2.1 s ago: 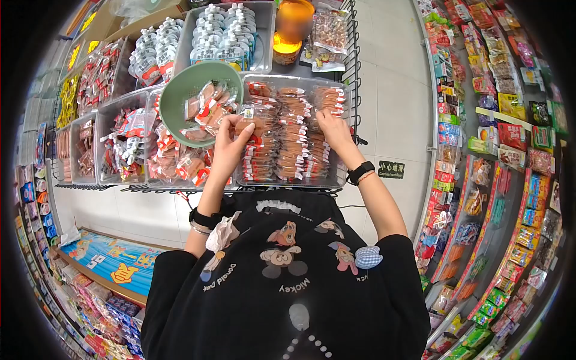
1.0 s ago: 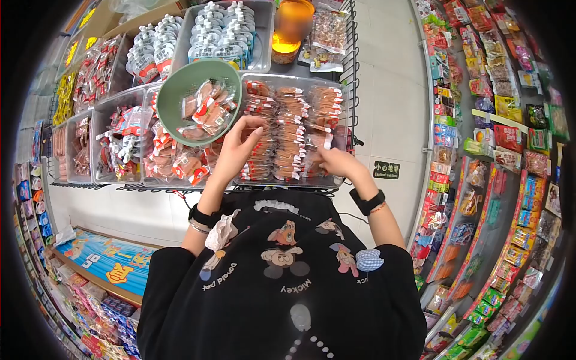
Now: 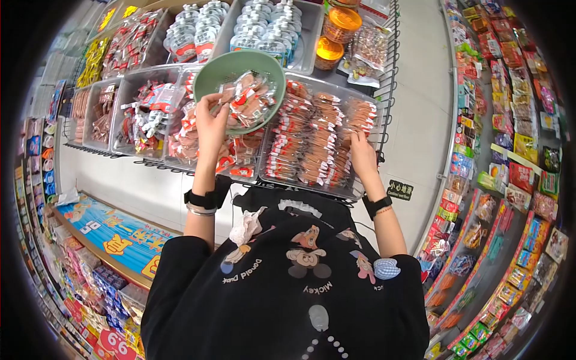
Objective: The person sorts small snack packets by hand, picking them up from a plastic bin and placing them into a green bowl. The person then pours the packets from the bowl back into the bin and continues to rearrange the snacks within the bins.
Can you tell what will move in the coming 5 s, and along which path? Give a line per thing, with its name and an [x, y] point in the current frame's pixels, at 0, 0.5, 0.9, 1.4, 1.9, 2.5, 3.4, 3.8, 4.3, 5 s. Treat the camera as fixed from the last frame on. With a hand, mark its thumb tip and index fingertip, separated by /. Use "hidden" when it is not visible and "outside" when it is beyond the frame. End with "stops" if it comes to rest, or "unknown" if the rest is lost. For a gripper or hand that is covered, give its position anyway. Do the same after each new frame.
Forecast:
brown snack packet with red label: hidden hidden [250, 91] [340, 132] [367, 141] [354, 142] [325, 147] [326, 151] [356, 148] [352, 144]
brown snack packet with red label: hidden hidden hidden hidden hidden [235, 74] [301, 138] [286, 148] [276, 126] [271, 132]
left hand: [228, 104]/[220, 95] [260, 110]/[239, 90] [259, 107]/[245, 92] [316, 124]/[319, 111] [232, 107]/[235, 78] [234, 71]/[237, 60] [303, 131]/[299, 109] [285, 145]/[279, 115] [277, 123]/[266, 98] [273, 127]/[263, 104]
right hand: [354, 146]/[352, 138] [349, 156]/[353, 144] [355, 156]/[358, 147] [340, 145]/[350, 129] [380, 142]/[383, 134] [364, 147]/[378, 132] [331, 161]/[338, 130] [337, 154]/[337, 148] [364, 156]/[367, 153] [358, 149]/[357, 144]

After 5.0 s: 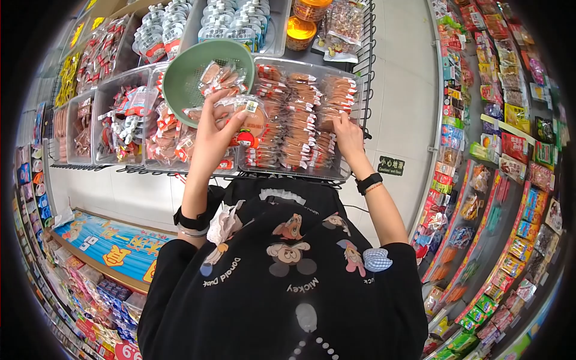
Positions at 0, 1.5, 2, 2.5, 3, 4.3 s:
brown snack packet with red label: [240, 120] [335, 121] [332, 119] hidden hidden hidden
brown snack packet with red label: hidden hidden hidden [195, 100] [303, 129] [332, 126]
left hand: [241, 115]/[229, 92] [200, 96]/[197, 91] [203, 97]/[195, 90] [202, 96]/[190, 89] [298, 134]/[289, 118] [204, 78]/[192, 55]
right hand: [339, 127]/[338, 122] [345, 132]/[347, 128] [338, 130]/[335, 125] [342, 128]/[344, 122] [314, 139]/[314, 117] [343, 128]/[345, 121]

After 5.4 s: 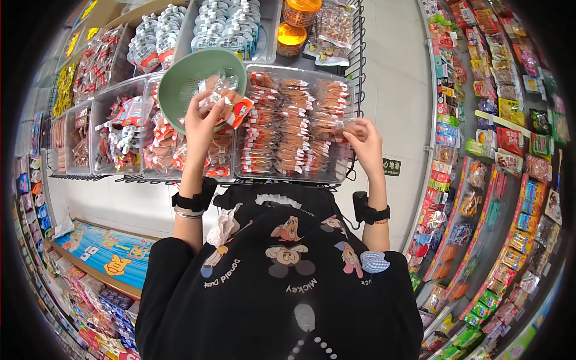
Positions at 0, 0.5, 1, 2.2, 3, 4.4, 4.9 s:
brown snack packet with red label: [228, 104] [231, 113] [232, 113] [327, 130] [329, 130] [325, 133] hidden
brown snack packet with red label: hidden hidden hidden [210, 86] [204, 82] [222, 108] [286, 125]
left hand: [222, 102]/[213, 92] [224, 112]/[215, 100] [225, 110]/[217, 101] [209, 88]/[203, 76] [195, 81]/[194, 77] [217, 109]/[214, 101] [276, 136]/[276, 116]
right hand: [346, 133]/[351, 124] [329, 138]/[326, 133] [331, 132]/[327, 122] [332, 131]/[336, 126] [333, 131]/[338, 130] [332, 142]/[332, 135] [301, 133]/[300, 120]

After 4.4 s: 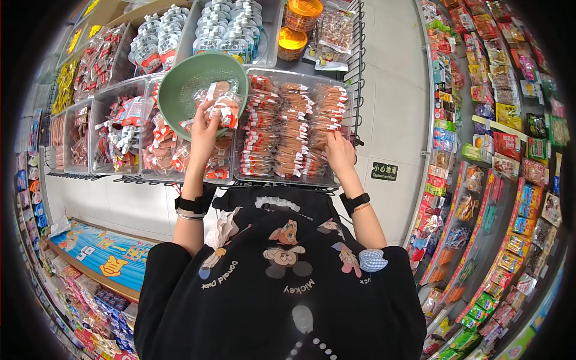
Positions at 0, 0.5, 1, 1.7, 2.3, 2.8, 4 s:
brown snack packet with red label: [223, 111] [287, 128] [326, 129] [322, 133] [325, 134] [318, 127] [324, 140]
brown snack packet with red label: hidden hidden hidden [220, 94] [203, 78] [277, 127] [253, 122]
left hand: [218, 111]/[215, 103] [277, 139]/[277, 120] [227, 108]/[218, 82] [225, 109]/[228, 87] [206, 90]/[206, 66] [274, 126]/[281, 111] [247, 135]/[249, 108]
right hand: [330, 146]/[331, 140] [302, 137]/[300, 124] [330, 131]/[331, 119] [325, 133]/[325, 128] [328, 135]/[328, 126] [317, 130]/[314, 121] [331, 149]/[332, 143]

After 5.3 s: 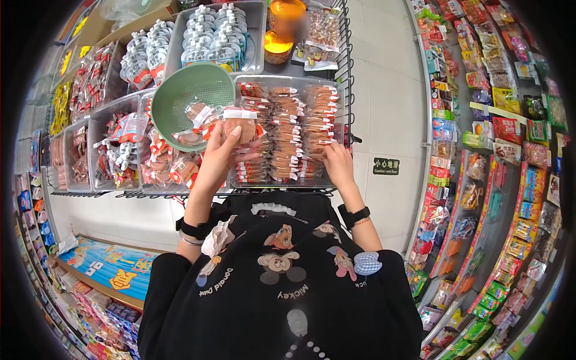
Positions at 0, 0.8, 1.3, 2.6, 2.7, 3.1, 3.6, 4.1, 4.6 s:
brown snack packet with red label: [239, 126] [251, 128] [295, 148] [320, 151] [320, 151] hidden hidden hidden hidden
brown snack packet with red label: hidden hidden [271, 136] [255, 133] [255, 133] [258, 127] [317, 125] [321, 158] hidden
left hand: [238, 130]/[241, 119] [254, 141]/[251, 124] [277, 147]/[275, 136] [251, 130]/[254, 135] [249, 129]/[254, 134] [262, 143]/[259, 124] [256, 135]/[259, 125] [204, 123]/[205, 116] [197, 123]/[184, 101]
right hand: [326, 158]/[326, 153] [332, 147]/[332, 137] [292, 155]/[296, 136] [329, 155]/[328, 152] [329, 154]/[328, 151] [339, 148]/[340, 134] [322, 132]/[323, 125] [325, 167]/[326, 161] [327, 165]/[328, 152]

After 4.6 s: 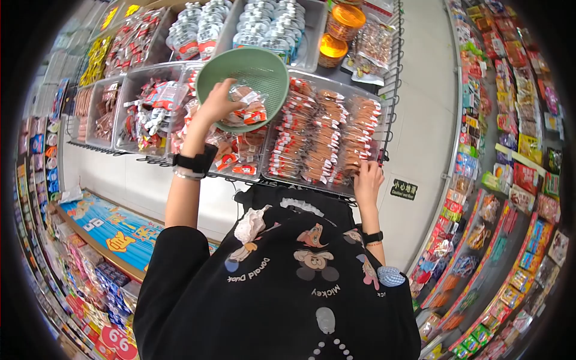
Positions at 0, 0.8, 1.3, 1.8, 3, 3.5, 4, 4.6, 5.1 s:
brown snack packet with red label: hidden hidden [256, 107] [260, 103] [326, 133] [370, 148] [388, 181] [355, 172] [350, 167]
brown snack packet with red label: hidden hidden hidden hidden [325, 164] [330, 184] [265, 164] [200, 159] [192, 150]
left hand: [242, 105]/[233, 81] [256, 123]/[267, 97] [263, 106]/[261, 94] [263, 100]/[246, 86] [331, 150]/[317, 109] [331, 194]/[329, 131] [267, 172]/[259, 131] [200, 169]/[182, 140] [191, 158]/[169, 134]
right hand: [358, 176]/[362, 163] [354, 172]/[361, 161] [354, 173]/[360, 162] [355, 171]/[359, 161] [338, 160]/[341, 140] [376, 160]/[379, 165] [392, 190]/[404, 175] [358, 179]/[358, 173] [344, 174]/[349, 160]

